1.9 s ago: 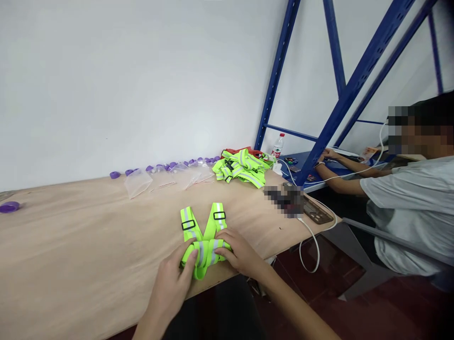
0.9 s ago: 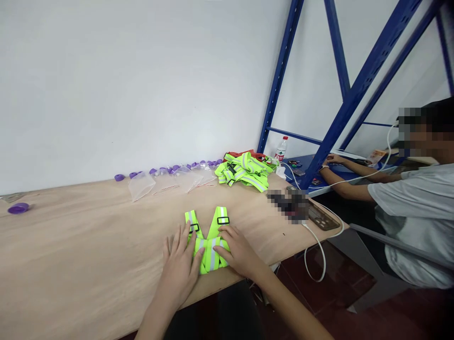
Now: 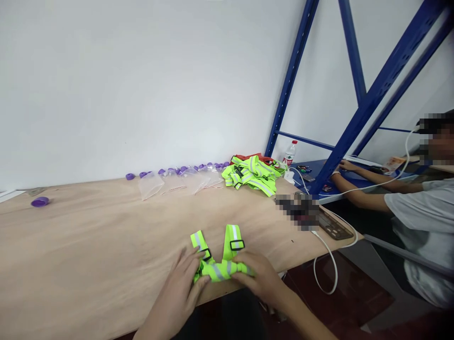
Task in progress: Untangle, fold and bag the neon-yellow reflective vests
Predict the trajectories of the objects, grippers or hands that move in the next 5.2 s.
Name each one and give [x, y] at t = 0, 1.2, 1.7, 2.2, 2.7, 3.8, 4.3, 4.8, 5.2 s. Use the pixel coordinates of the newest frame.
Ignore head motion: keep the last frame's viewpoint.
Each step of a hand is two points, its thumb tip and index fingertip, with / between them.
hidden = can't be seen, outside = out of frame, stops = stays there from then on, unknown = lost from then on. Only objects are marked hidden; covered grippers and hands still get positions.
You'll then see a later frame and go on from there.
neon-yellow reflective vest: [220, 265] [225, 252] [212, 254] [210, 255] [207, 253] [205, 257] [207, 257] [203, 248] [211, 252]
clear zip bag: [151, 186] [151, 186] [151, 186] [151, 186] [151, 186] [151, 186] [145, 182] [182, 217] [176, 232]
left hand: [204, 274]/[210, 260] [215, 244]/[222, 240] [204, 246]/[204, 237] [177, 212]/[179, 202] [154, 192]/[152, 186] [186, 224]/[188, 214] [149, 190]/[145, 185] [174, 239]/[185, 220] [198, 264]/[209, 245]
right hand: [231, 272]/[231, 265] [221, 258]/[219, 241] [208, 273]/[203, 237] [212, 263]/[205, 245] [216, 263]/[207, 246] [212, 266]/[199, 244] [215, 264]/[200, 247] [211, 254]/[200, 236] [212, 259]/[205, 232]

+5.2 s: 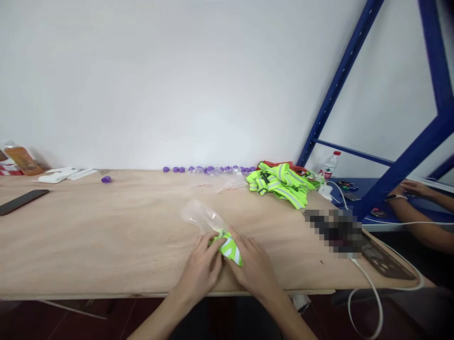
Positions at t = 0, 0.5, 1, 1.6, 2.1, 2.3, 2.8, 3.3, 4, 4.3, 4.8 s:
neon-yellow reflective vest: [230, 247] [225, 247] [222, 248] [220, 248] [215, 246] [214, 236] [204, 230] [207, 228] [204, 232] [200, 232] [214, 246]
clear zip bag: [203, 219] [205, 224] [209, 233] [206, 232] [210, 233] [212, 231] [205, 230] [205, 230] [207, 234] [207, 235] [218, 251]
left hand: [217, 254]/[229, 239] [215, 247]/[202, 232] [230, 248]/[228, 238] [226, 245]/[223, 234] [219, 242]/[218, 232] [227, 245]/[224, 236] [224, 242]/[221, 235] [222, 243]/[216, 231] [222, 253]/[219, 242] [216, 252]/[213, 244] [225, 269]/[225, 244]
right hand: [230, 255]/[226, 228] [228, 256]/[225, 235] [230, 255]/[232, 232] [233, 270]/[239, 250] [241, 277]/[237, 255] [235, 261]/[236, 254] [230, 258]/[218, 249] [230, 263]/[218, 257] [231, 261]/[223, 259] [226, 271]/[213, 266] [239, 272]/[226, 262]

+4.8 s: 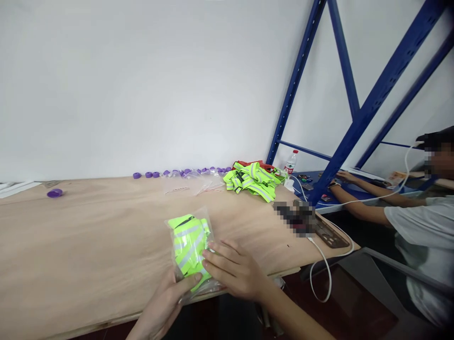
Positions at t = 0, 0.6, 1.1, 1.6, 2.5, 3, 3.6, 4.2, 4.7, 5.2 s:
neon-yellow reflective vest: [192, 249] [202, 251] [201, 250] [200, 268] [203, 269] [204, 274] [207, 279] [194, 270] [198, 269] [199, 266]
clear zip bag: [192, 253] [203, 258] [200, 248] [200, 265] [203, 267] [204, 272] [207, 276] [194, 266] [198, 265] [200, 263]
left hand: [203, 270]/[204, 245] [207, 268]/[212, 256] [180, 243]/[203, 266] [194, 232]/[197, 232] [196, 230]/[197, 231] [199, 234]/[200, 235] [201, 241]/[204, 239] [186, 234]/[191, 231] [182, 233]/[185, 235] [185, 232]/[186, 237]
right hand: [217, 270]/[204, 263] [215, 276]/[203, 271] [218, 252]/[208, 250] [211, 226]/[209, 231] [201, 235]/[201, 235] [201, 237]/[201, 239] [204, 238]/[207, 241] [220, 226]/[215, 228] [220, 225]/[219, 227] [219, 225]/[219, 227]

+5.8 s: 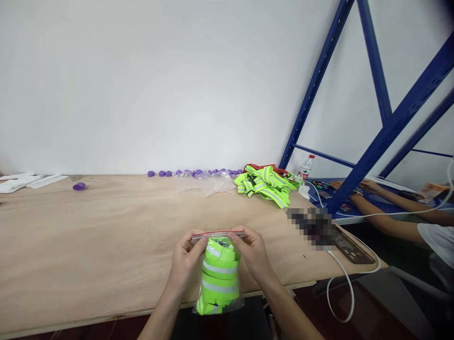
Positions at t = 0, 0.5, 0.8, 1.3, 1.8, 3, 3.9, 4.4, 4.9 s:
neon-yellow reflective vest: [219, 276] [219, 288] [170, 239] [150, 213] [154, 188] stops
clear zip bag: [219, 273] [219, 283] [171, 236] [153, 215] [155, 188] [151, 190] stops
neon-yellow reflective vest: hidden hidden hidden hidden [262, 183] [266, 109] [213, 191] [192, 222] [184, 232]
left hand: [210, 235]/[210, 239] [216, 244]/[216, 248] [170, 218]/[171, 217] [155, 234]/[159, 226] [151, 197]/[156, 194] [233, 195]/[221, 173] [105, 168]/[100, 154] [38, 150]/[8, 128] [21, 164]/outside
right hand: [228, 232]/[226, 236] [219, 241]/[220, 246] [226, 231]/[225, 221] [238, 238]/[236, 237] [264, 192]/[265, 187] [300, 6]/outside [256, 180]/[258, 182] [275, 194]/[276, 192] [295, 190]/[297, 188]

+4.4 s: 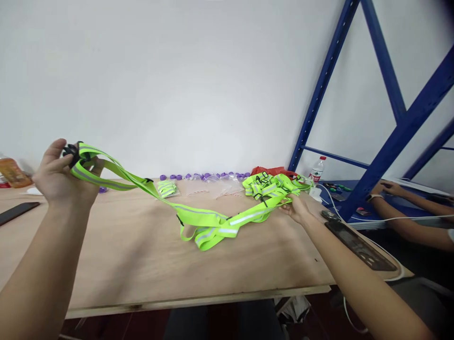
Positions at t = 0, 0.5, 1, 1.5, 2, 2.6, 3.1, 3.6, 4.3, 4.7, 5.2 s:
neon-yellow reflective vest: [202, 221] [195, 230] [194, 233] [201, 233] [209, 201] [210, 191] [206, 207] [209, 217] [218, 231] [220, 236] [215, 239]
left hand: [80, 158]/[60, 141] [65, 170]/[44, 164] [139, 213]/[133, 215] [185, 221]/[186, 218] [137, 183]/[140, 173] [115, 162]/[117, 152] [110, 188]/[78, 208] [124, 147]/[172, 160] [186, 207]/[177, 220] [199, 220]/[190, 231] [158, 180]/[160, 198]
right hand: [283, 196]/[284, 195] [304, 192]/[306, 190] [230, 231]/[221, 215] [228, 226]/[223, 218] [267, 178]/[265, 187] [288, 173]/[293, 177] [290, 192]/[290, 191] [258, 214]/[260, 217] [247, 214]/[245, 208] [242, 216]/[241, 215] [262, 230]/[254, 222]

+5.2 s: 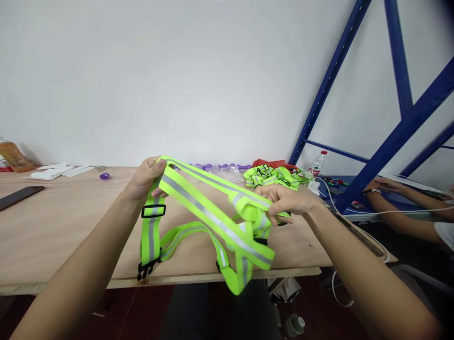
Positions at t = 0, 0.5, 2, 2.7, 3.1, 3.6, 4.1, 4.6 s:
neon-yellow reflective vest: [221, 219] [230, 213] [215, 227] [217, 223] [219, 224] [207, 225] stops
left hand: [171, 161]/[170, 180] [153, 166]/[133, 175] unknown
right hand: [267, 212]/[258, 206] [302, 165]/[305, 164] [301, 229]/[296, 221] [305, 215]/[290, 208] [302, 204]/[297, 192] [238, 244]/[230, 226] [241, 244]/[244, 230] [236, 246]/[234, 229]

